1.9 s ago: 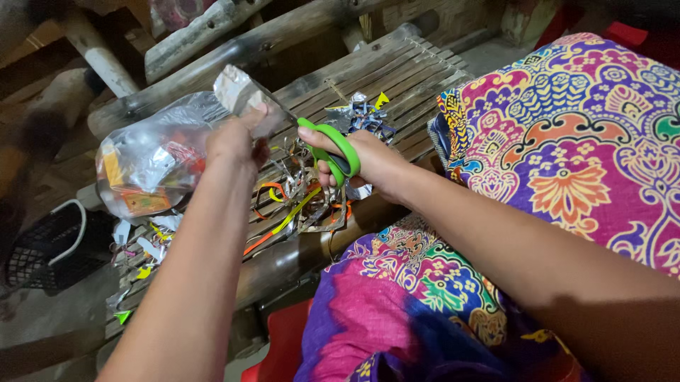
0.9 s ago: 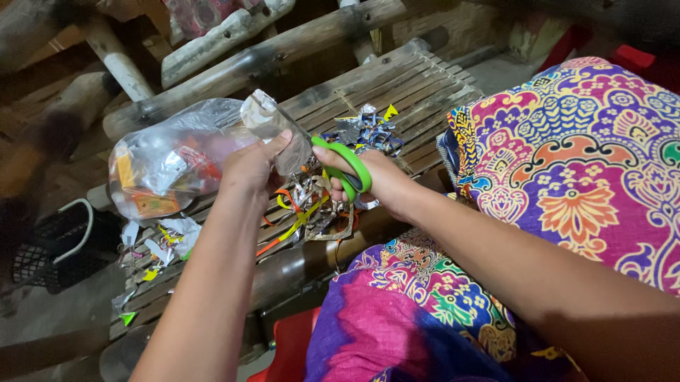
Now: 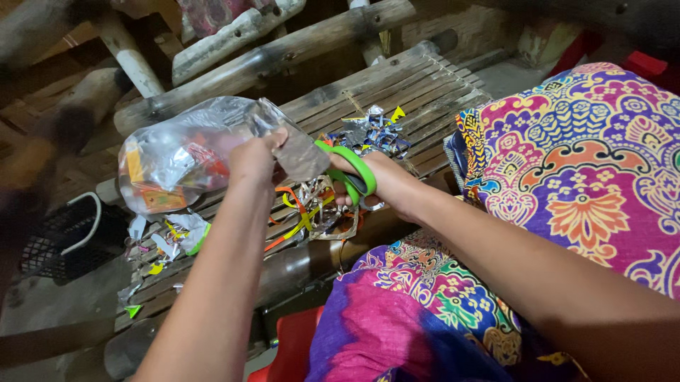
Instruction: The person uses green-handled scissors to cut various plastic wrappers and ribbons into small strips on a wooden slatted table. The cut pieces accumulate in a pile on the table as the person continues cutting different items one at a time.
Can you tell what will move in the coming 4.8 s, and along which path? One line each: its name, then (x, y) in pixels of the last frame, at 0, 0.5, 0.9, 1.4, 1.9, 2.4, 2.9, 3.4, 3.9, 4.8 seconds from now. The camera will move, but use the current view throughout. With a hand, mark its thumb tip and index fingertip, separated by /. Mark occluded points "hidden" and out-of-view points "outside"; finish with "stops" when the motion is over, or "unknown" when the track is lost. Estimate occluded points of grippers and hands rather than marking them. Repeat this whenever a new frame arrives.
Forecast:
green-handled scissors: (335, 158) (337, 158) (338, 154) (339, 148) (334, 139) (339, 135) (329, 137) (329, 134) (327, 138) (334, 128)
silver foil wrapper: (290, 141) (294, 141) (297, 135) (302, 145) (301, 158) (264, 152) (278, 111) (276, 114) (270, 117) (252, 122)
left hand: (283, 132)/(284, 134) (290, 132)/(288, 139) (302, 133)/(302, 137) (306, 130)/(313, 136) (297, 129)/(306, 135) (269, 138)/(268, 142) (268, 100)/(287, 109) (264, 105)/(289, 115) (260, 107)/(272, 114) (289, 103)/(291, 113)
right hand: (332, 156)/(334, 184) (331, 155)/(339, 186) (331, 144)/(335, 177) (331, 138)/(335, 171) (328, 139)/(337, 170) (330, 135)/(344, 168) (320, 146)/(339, 175) (319, 144)/(340, 178) (318, 146)/(326, 175) (326, 124)/(340, 167)

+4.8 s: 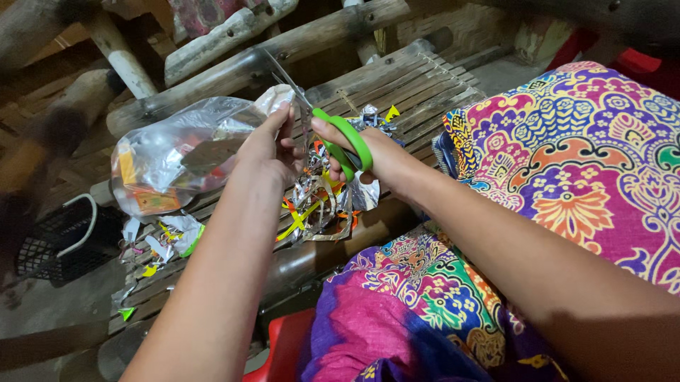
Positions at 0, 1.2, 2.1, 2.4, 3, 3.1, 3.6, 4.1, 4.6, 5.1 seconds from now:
green-handled scissors: (327, 128) (326, 135) (328, 131) (329, 128) (335, 130) (333, 131) (328, 137) (330, 133) (328, 138) (321, 146)
silver foil wrapper: (246, 123) (234, 114) (258, 114) (259, 112) (257, 112) (252, 112) (243, 118) (259, 119) (257, 120) (251, 132)
left hand: (284, 103)/(286, 113) (254, 116)/(249, 124) (289, 115)/(288, 125) (293, 109)/(288, 119) (273, 118)/(269, 128) (269, 122)/(264, 132) (256, 119)/(253, 131) (271, 122)/(266, 129) (267, 118)/(264, 125) (251, 117)/(258, 125)
right hand: (318, 124)/(334, 168) (316, 138)/(344, 172) (321, 126)/(331, 161) (322, 122)/(329, 152) (325, 128)/(350, 166) (324, 131)/(351, 168) (320, 140)/(353, 174) (323, 130)/(346, 166) (315, 143)/(345, 174) (312, 151)/(341, 179)

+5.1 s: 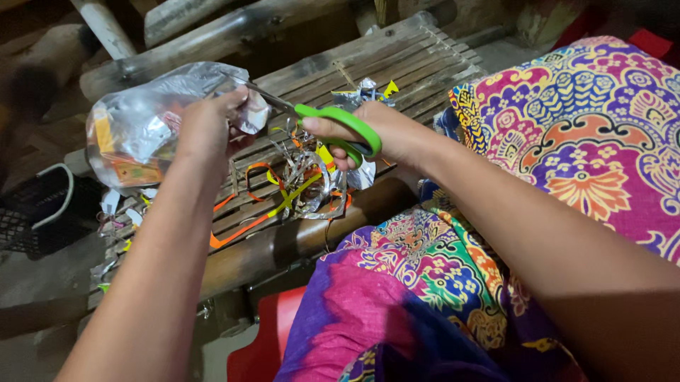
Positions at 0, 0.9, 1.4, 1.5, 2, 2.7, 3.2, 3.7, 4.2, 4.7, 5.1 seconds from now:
green-handled scissors: (317, 121) (316, 123) (318, 128) (318, 127) (318, 131) (319, 128) (322, 122) (323, 123) (326, 114) stops
silver foil wrapper: (242, 106) (249, 112) (257, 113) (260, 114) (261, 114) (274, 120) (284, 124) (278, 108) (277, 96) (274, 86) (286, 107)
left hand: (242, 89)/(250, 98) (254, 96)/(261, 107) (268, 107)/(272, 113) (271, 109)/(276, 113) (274, 109)/(281, 117) (282, 102)/(286, 114) (294, 99)/(299, 114) (272, 73)/(282, 101) (293, 84)/(298, 108) (291, 81)/(296, 107) (280, 73)/(286, 90)
right hand: (307, 126)/(338, 158) (306, 117)/(327, 151) (306, 126)/(335, 165) (305, 125)/(335, 163) (302, 130)/(334, 161) (303, 124)/(332, 167) (305, 116)/(332, 162) (305, 109)/(322, 150) (315, 99)/(323, 138) (315, 102)/(324, 135) (316, 99)/(323, 142)

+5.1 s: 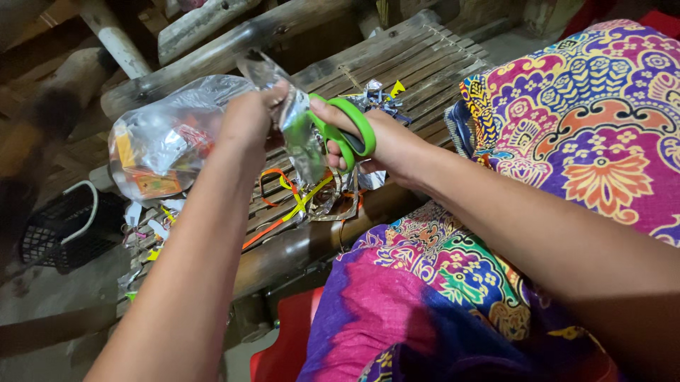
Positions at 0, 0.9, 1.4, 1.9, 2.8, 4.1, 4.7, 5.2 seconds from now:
silver foil wrapper: (289, 115) (314, 139) (274, 137) (249, 149) (223, 154) (270, 112) (252, 108) (215, 110)
left hand: (282, 82)/(288, 98) (311, 106)/(322, 124) (281, 110)/(291, 122) (259, 99)/(271, 107) (243, 112)/(248, 125) (255, 92)/(292, 114) (269, 94)/(267, 112) (271, 105)/(254, 119)
right hand: (317, 104)/(327, 146) (326, 97)/(328, 139) (324, 97)/(335, 128) (319, 107)/(323, 130) (317, 120)/(336, 150) (317, 118)/(337, 153) (314, 111)/(325, 140) (314, 116)/(329, 146)

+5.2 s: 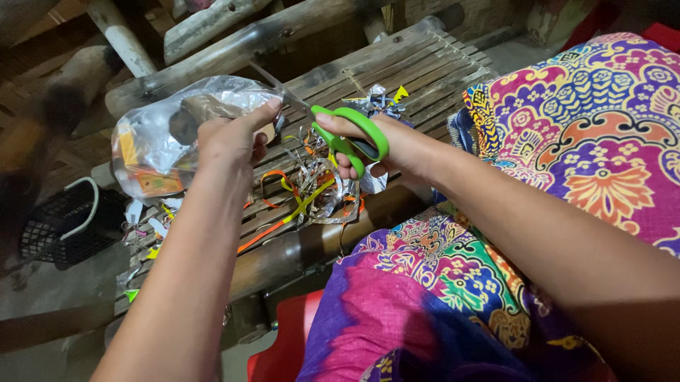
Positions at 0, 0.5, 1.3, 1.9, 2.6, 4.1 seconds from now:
silver foil wrapper: (221, 108) (223, 103) (245, 115) (245, 106) (271, 101) (279, 103)
left hand: (276, 105)/(260, 119) (273, 108)/(254, 114) (259, 106)/(251, 113) (262, 109)/(263, 110) (278, 105)/(278, 106) (281, 90)/(280, 103)
right hand: (321, 116)/(334, 147) (320, 121)/(345, 158) (321, 129)/(351, 162) (317, 138)/(350, 172) (320, 117)/(332, 147) (324, 111)/(333, 138)

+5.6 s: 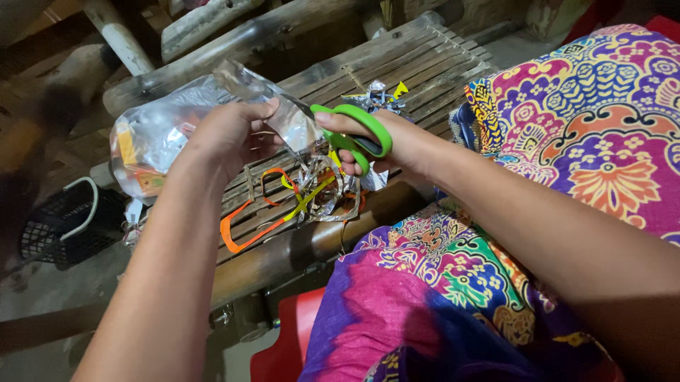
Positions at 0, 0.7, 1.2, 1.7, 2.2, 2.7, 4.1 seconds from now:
silver foil wrapper: (271, 106) (276, 109) (289, 115) (292, 118) (281, 114) stops
left hand: (273, 103)/(278, 115) (259, 95)/(265, 105) (268, 97)/(276, 104) (271, 101)/(277, 108) (260, 83)/(269, 97) (258, 89)/(260, 98) (262, 89)/(264, 96)

